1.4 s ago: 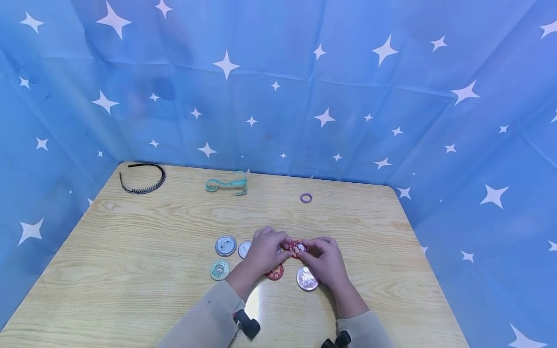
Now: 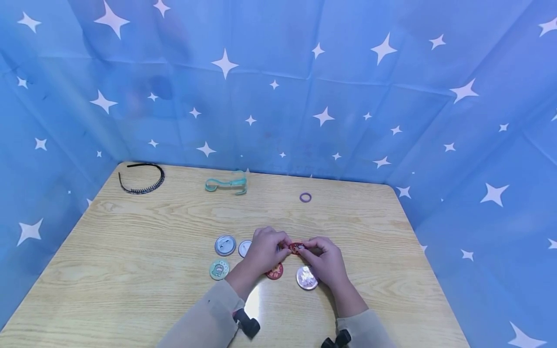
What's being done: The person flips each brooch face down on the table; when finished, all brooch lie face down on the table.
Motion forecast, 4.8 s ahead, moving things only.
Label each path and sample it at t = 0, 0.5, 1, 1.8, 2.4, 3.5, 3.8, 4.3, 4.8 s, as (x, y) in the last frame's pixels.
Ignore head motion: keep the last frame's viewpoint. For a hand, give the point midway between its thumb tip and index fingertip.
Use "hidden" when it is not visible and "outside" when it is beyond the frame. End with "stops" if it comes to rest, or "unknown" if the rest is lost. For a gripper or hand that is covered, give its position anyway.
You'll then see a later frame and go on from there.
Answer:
left hand: (298, 250) (298, 249) (298, 250) (301, 252) (301, 253) (299, 254) (300, 255) (303, 272) (301, 277)
right hand: (307, 249) (308, 250) (308, 251) (307, 254) (306, 256) (303, 256) (312, 259) (312, 272) (306, 275)

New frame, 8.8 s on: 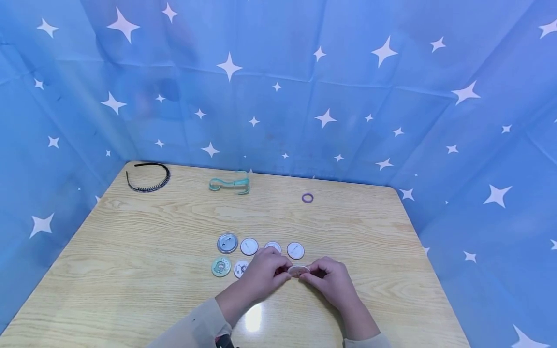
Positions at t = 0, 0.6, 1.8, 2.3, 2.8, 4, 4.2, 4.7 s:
left hand: (300, 275) (300, 275) (303, 281) (303, 282) (304, 286) (301, 286) (301, 285) (300, 281)
right hand: (311, 277) (311, 277) (310, 278) (309, 280) (306, 288) (305, 288) (305, 288) (304, 282)

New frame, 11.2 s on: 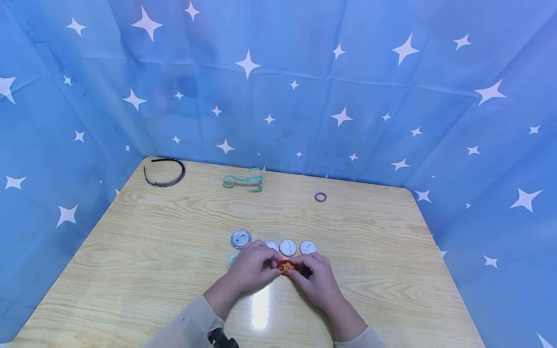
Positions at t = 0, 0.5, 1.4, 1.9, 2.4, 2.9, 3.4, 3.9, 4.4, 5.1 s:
right hand: (296, 269) (296, 269) (295, 269) (295, 269) (294, 269) (294, 270) (293, 273) (293, 275) (294, 277) (297, 281)

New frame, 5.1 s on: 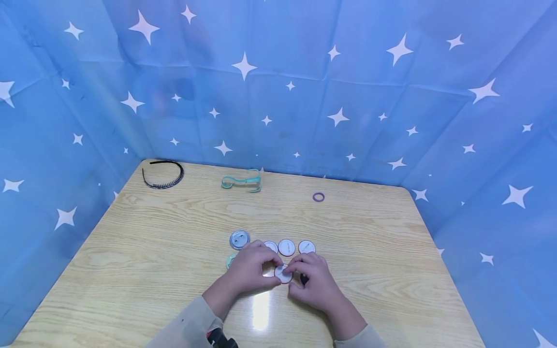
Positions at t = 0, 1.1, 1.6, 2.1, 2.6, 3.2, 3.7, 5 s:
left hand: (288, 275) (274, 252) (253, 261) (256, 266) (260, 266) stops
right hand: (295, 281) (290, 275) (274, 273) (272, 272) (271, 269) stops

